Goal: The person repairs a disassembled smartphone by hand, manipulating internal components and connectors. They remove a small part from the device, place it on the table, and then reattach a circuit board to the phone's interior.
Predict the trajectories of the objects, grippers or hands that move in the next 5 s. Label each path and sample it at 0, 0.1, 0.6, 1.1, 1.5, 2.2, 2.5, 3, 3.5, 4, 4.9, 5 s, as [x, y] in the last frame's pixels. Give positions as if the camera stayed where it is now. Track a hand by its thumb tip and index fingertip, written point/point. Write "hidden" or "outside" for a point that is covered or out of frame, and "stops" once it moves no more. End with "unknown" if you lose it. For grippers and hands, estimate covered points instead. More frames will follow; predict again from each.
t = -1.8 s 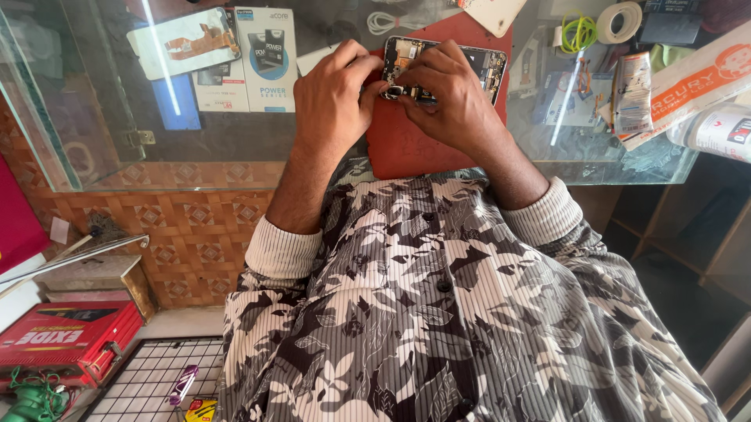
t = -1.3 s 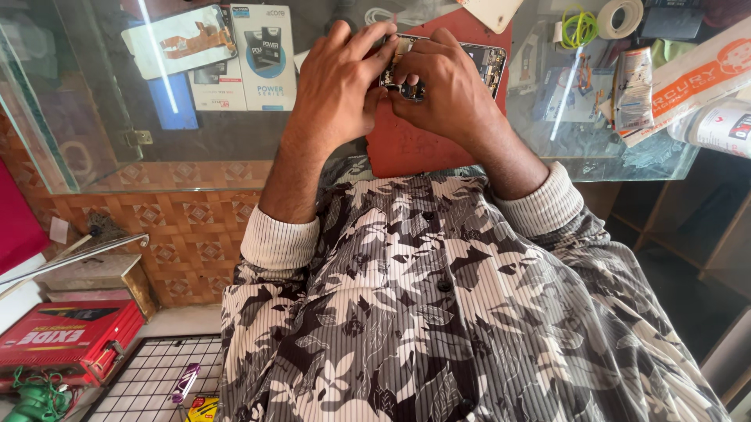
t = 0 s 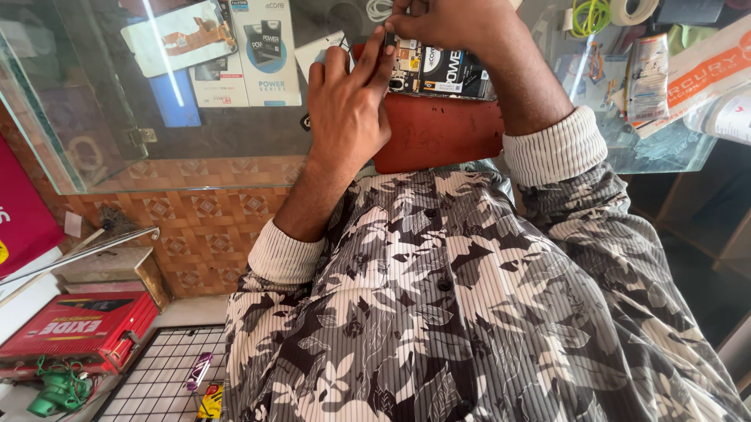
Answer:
left hand: [364, 101]/[384, 51] [364, 101]/[383, 52] [363, 100]/[381, 56] [385, 85]/[394, 43] [386, 86]/[392, 42] [395, 100]/[390, 46] [405, 118]/[399, 61] [400, 121]/[398, 94] [402, 122]/[400, 90] [401, 122]/[398, 100] [404, 114]/[406, 81] [398, 106]/[404, 83]

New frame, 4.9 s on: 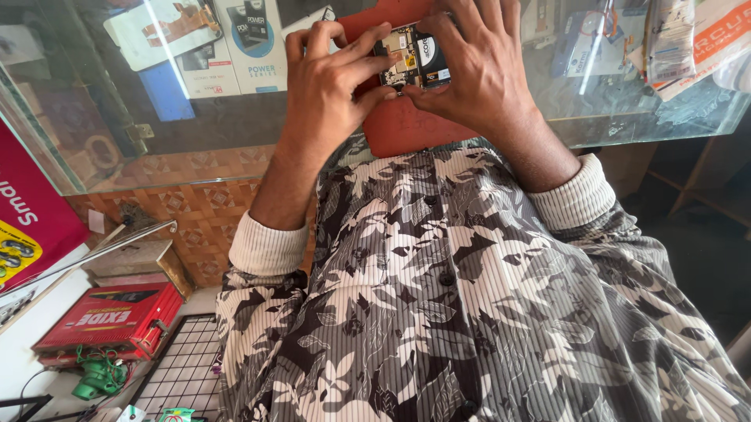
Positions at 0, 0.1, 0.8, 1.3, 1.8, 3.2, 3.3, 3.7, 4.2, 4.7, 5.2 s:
opened smartphone: [434, 55] [434, 55] [432, 56] [438, 53] [460, 45] [456, 46] [456, 46] [456, 46] [452, 44] [449, 46] [448, 49]
small black circuit board: [302, 94] [302, 94] [302, 94] [302, 94] [302, 94] [411, 64] [385, 62] [337, 84] [307, 97] stops
left hand: [393, 95]/[392, 59] [386, 86]/[390, 62] [382, 81]/[389, 52] [318, 55]/[324, 32] [304, 64]/[302, 45] [393, 83]/[375, 36] [375, 87]/[353, 30] [318, 101]/[320, 56] [395, 92]/[390, 78] [385, 71]/[364, 47] [396, 70]/[367, 48]
right hand: [420, 87]/[432, 32] [421, 88]/[431, 33] [417, 92]/[428, 42] [434, 88]/[441, 48] [434, 95]/[436, 78] [633, 28]/[640, 22] [633, 26]/[643, 18] [624, 32]/[633, 20] [450, 75]/[443, 68] [421, 62]/[411, 41] [408, 52]/[393, 31]

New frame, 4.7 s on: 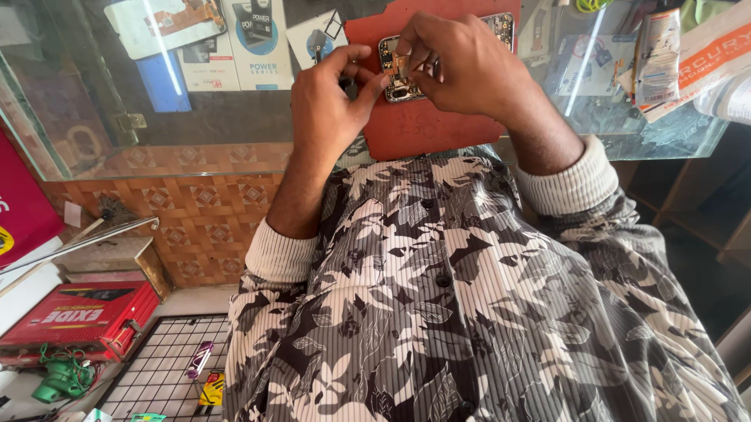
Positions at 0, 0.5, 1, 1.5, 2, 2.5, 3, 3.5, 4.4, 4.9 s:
left hand: [384, 77]/[365, 53] [394, 77]/[368, 54] stops
right hand: [419, 71]/[410, 51] [407, 61]/[393, 40] [404, 62]/[396, 31] [404, 62]/[411, 40] [405, 61]/[403, 40] [400, 65]/[395, 38] [401, 65]/[398, 40] [404, 64]/[399, 38] [402, 60]/[398, 37] [412, 73]/[419, 65]

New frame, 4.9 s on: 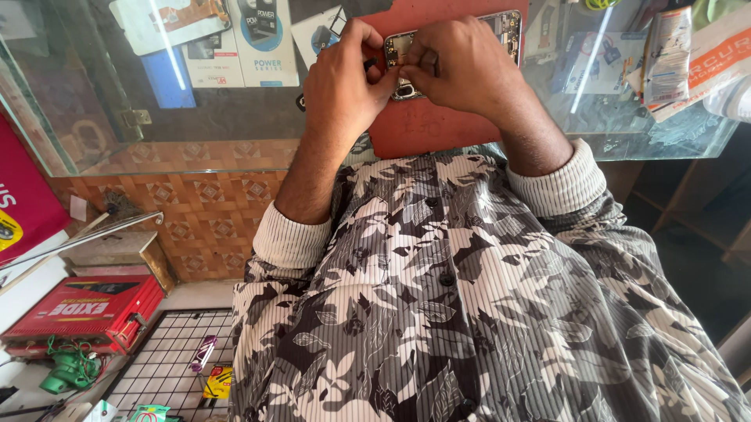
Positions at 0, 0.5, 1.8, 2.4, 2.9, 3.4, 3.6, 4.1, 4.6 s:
opened smartphone: [452, 55] [452, 60] [452, 61] [451, 62] [411, 61] [467, 43] [473, 48] [479, 56] [481, 55]
left hand: [395, 71]/[374, 46] [392, 74]/[376, 50] [393, 71]/[374, 51] [395, 73]/[373, 49] [361, 92]/[341, 72] [414, 54]/[398, 21] [423, 56]/[406, 26] [421, 64]/[412, 35] [424, 66]/[414, 35]
right hand: [413, 72]/[420, 64] [412, 70]/[424, 67] [412, 70]/[425, 67] [411, 72]/[421, 68] [375, 88]/[381, 78] [422, 57]/[430, 47] [432, 58]/[443, 53] [439, 62]/[448, 61] [440, 63]/[454, 62]

